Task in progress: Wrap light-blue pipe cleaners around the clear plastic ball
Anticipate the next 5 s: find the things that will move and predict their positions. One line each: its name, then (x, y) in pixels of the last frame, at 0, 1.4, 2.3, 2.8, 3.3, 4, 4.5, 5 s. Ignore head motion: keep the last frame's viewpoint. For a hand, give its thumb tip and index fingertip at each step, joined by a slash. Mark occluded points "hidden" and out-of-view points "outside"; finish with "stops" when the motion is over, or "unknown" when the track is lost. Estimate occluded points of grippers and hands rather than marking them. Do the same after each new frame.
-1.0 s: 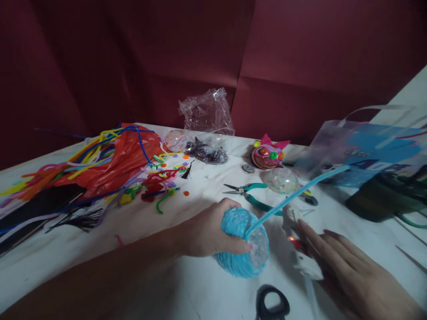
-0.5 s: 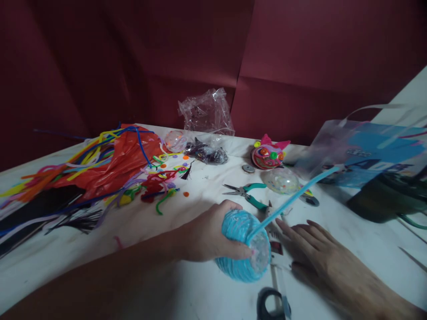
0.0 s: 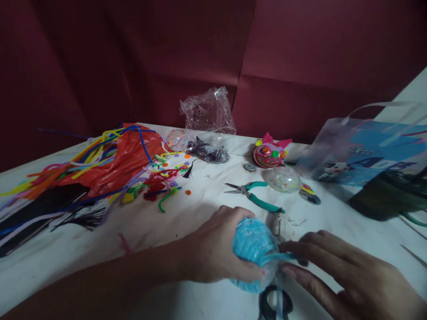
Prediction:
clear plastic ball wrapped in light-blue pipe cleaners: (254, 254) (252, 255) (250, 253) (246, 258) (257, 254) (257, 257) (258, 259) (257, 256)
light-blue pipe cleaner: (283, 257) (271, 253) (272, 247) (273, 247) (275, 249) (269, 252) (265, 255) (276, 252)
left hand: (266, 282)/(255, 220) (259, 263)/(256, 227) (257, 259)/(251, 213) (258, 269)/(255, 233) (262, 275)/(257, 222) (260, 279)/(262, 226) (263, 282)/(263, 232) (260, 274)/(258, 226)
right hand: (300, 266)/(282, 249) (269, 252)/(275, 276) (275, 243)/(276, 264) (275, 243)/(275, 257) (277, 246)/(279, 261) (272, 250)/(285, 267) (265, 255)/(278, 265) (274, 244)/(286, 265)

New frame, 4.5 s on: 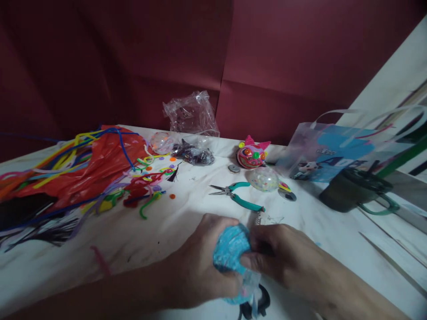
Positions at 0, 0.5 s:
light-blue pipe cleaner: (243, 256) (251, 253)
right hand: (242, 256)/(254, 265) (248, 245)/(261, 264)

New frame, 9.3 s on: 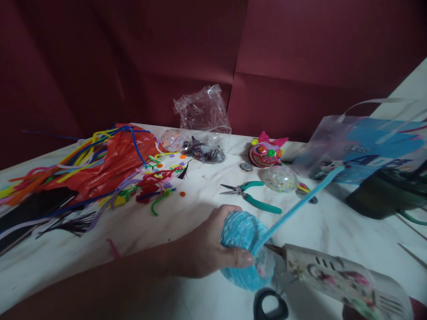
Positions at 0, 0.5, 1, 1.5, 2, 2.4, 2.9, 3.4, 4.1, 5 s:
clear plastic ball wrapped in light-blue pipe cleaners: (247, 250) (246, 249) (245, 251) (241, 251) (244, 254) (244, 257) (243, 258) (239, 263) (241, 265) (243, 265)
light-blue pipe cleaner: (298, 206) (288, 203) (296, 209) (291, 216) (289, 221) (267, 256) (260, 251) (258, 259) stops
white hot glue gun: hidden hidden (292, 239) (250, 200) (248, 206) stops
left hand: (255, 265)/(242, 217) (255, 262)/(242, 215) (250, 268)/(244, 220) (242, 268)/(242, 220) (244, 276)/(243, 221) (245, 278)/(242, 219) (246, 284)/(242, 221) (248, 273)/(244, 226) (250, 273)/(244, 229) (247, 280)/(241, 222)

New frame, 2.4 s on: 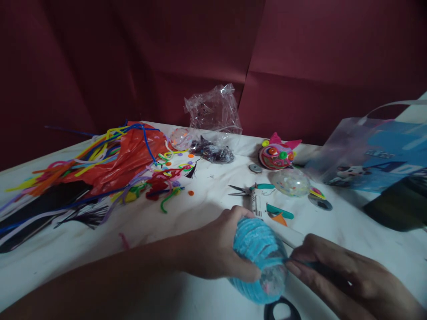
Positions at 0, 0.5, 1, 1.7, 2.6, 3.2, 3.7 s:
clear plastic ball wrapped in light-blue pipe cleaners: (259, 260) (257, 260) (254, 266) (256, 268) stops
light-blue pipe cleaner: (283, 260) (275, 254) (272, 263) (272, 265) (275, 265) (276, 266) (280, 266)
left hand: (261, 282)/(255, 221) (262, 287)/(255, 223) (265, 277)/(257, 228) (266, 277)/(258, 231) (263, 284)/(254, 224) (264, 286)/(262, 226) (264, 287)/(260, 227)
right hand: (292, 260)/(292, 272) (278, 253)/(291, 280) (271, 263)/(287, 287) (270, 265)/(286, 288) (272, 264)/(285, 286) (269, 264)/(290, 284) (273, 266)/(292, 285)

